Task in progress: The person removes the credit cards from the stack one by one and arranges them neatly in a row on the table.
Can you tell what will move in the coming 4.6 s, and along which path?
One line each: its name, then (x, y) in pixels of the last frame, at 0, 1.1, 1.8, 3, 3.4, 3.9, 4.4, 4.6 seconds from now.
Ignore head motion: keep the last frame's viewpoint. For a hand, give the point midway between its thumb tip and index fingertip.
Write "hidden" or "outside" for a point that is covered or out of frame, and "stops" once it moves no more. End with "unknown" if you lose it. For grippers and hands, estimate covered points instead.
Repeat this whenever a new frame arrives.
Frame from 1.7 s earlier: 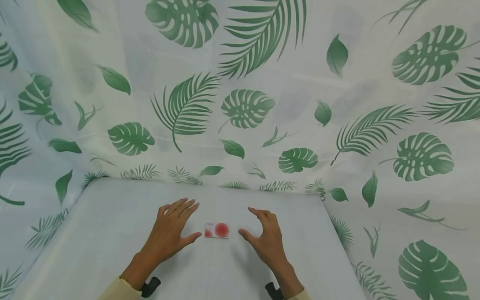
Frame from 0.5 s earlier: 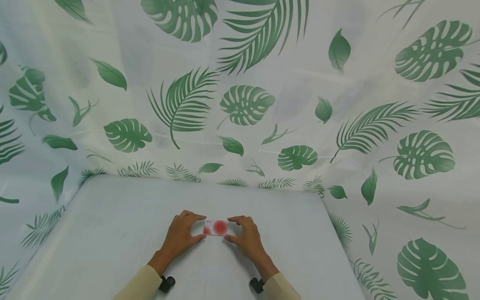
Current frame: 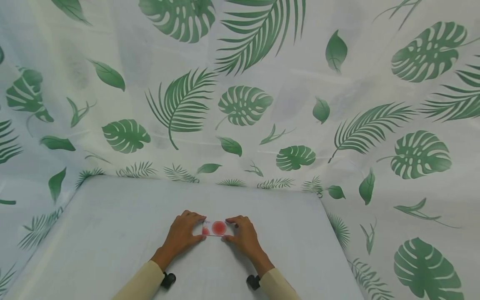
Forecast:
white card with red circles: (215, 228) (213, 226) (207, 228) (186, 237) (180, 238) (172, 240) (164, 243) (161, 244)
left hand: (214, 226) (213, 224) (206, 227) (185, 236) (179, 237) (171, 239) (163, 241) (160, 242)
right hand: (233, 228) (230, 226) (224, 228) (205, 236) (198, 237) (190, 239) (185, 242) (181, 243)

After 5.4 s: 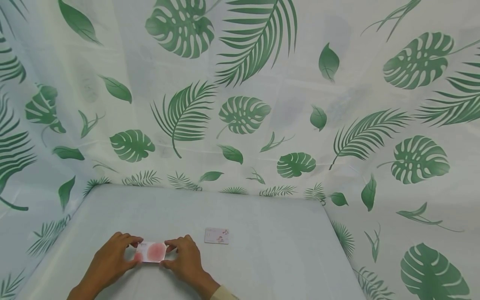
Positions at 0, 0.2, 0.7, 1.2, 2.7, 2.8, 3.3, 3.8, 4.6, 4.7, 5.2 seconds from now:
white card with red circles: (151, 252) (148, 253) (141, 255) (135, 260) stops
left hand: (151, 251) (148, 252) (141, 254) (139, 256) (139, 256) (140, 254) (150, 246) (161, 242) (174, 238) (176, 238) (181, 236)
right hand: (172, 252) (168, 253) (162, 255) (158, 258) (157, 261) (158, 261) (171, 254) (181, 252) (192, 248) (194, 247) (199, 247)

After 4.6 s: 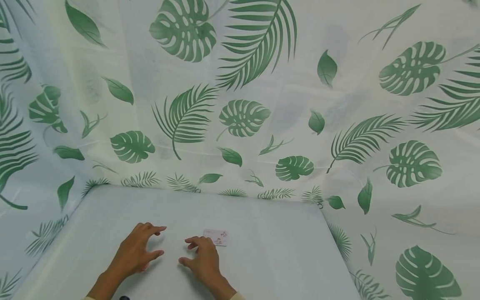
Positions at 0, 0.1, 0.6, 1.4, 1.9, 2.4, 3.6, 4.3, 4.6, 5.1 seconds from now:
left hand: (173, 239) (175, 239) (180, 237) (190, 238) (196, 237) (201, 237) (212, 237) (215, 236) stops
right hand: (191, 249) (192, 248) (198, 248) (207, 245) (211, 243) (217, 242) (229, 239) stops

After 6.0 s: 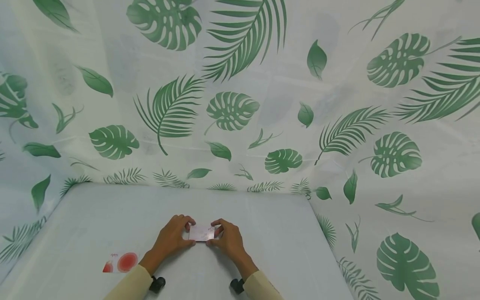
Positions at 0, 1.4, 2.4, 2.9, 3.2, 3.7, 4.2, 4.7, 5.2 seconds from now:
pale pink floral card: (202, 232) (191, 238) (182, 246) (179, 250) (175, 253) (171, 257) (166, 258) (161, 260) (157, 261)
left hand: (204, 232) (193, 239) (185, 246) (180, 251) (177, 253) (173, 257) (165, 260) (158, 261) (156, 263)
right hand: (218, 233) (208, 238) (201, 247) (197, 250) (194, 253) (189, 256) (185, 258) (180, 259) (177, 260)

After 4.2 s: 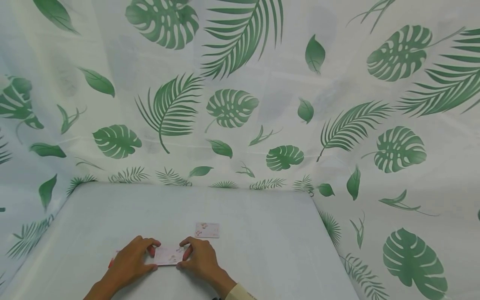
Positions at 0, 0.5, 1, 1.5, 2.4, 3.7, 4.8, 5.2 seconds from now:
pale pink floral card: (169, 255) (164, 256) (160, 257) (156, 259) (157, 259) hidden hidden hidden
left hand: (168, 257) (162, 257) (159, 260) (156, 260) (159, 255) (190, 236) (207, 231) (208, 229)
right hand: (188, 255) (183, 256) (180, 257) (177, 258) (179, 253) (210, 237) (223, 231) (224, 230)

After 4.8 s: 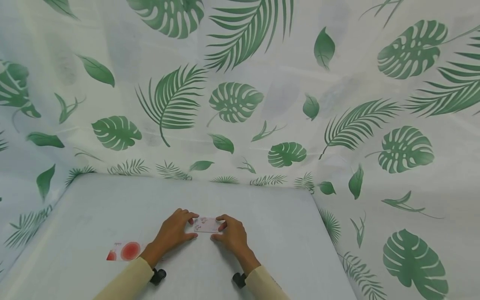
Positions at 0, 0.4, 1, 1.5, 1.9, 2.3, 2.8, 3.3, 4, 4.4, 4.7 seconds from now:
pale pink floral card: (207, 225) (207, 225) (207, 224) (205, 221) (204, 221) (201, 225) (198, 230) (197, 234) (193, 239) (192, 242) (191, 245)
left hand: (206, 226) (207, 225) (208, 224) (207, 222) (206, 222) (203, 225) (200, 230) (198, 234) (194, 240) (193, 243) (193, 246)
right hand: (223, 227) (223, 225) (224, 224) (222, 221) (221, 222) (218, 224) (216, 229) (215, 234) (211, 239) (210, 242) (209, 245)

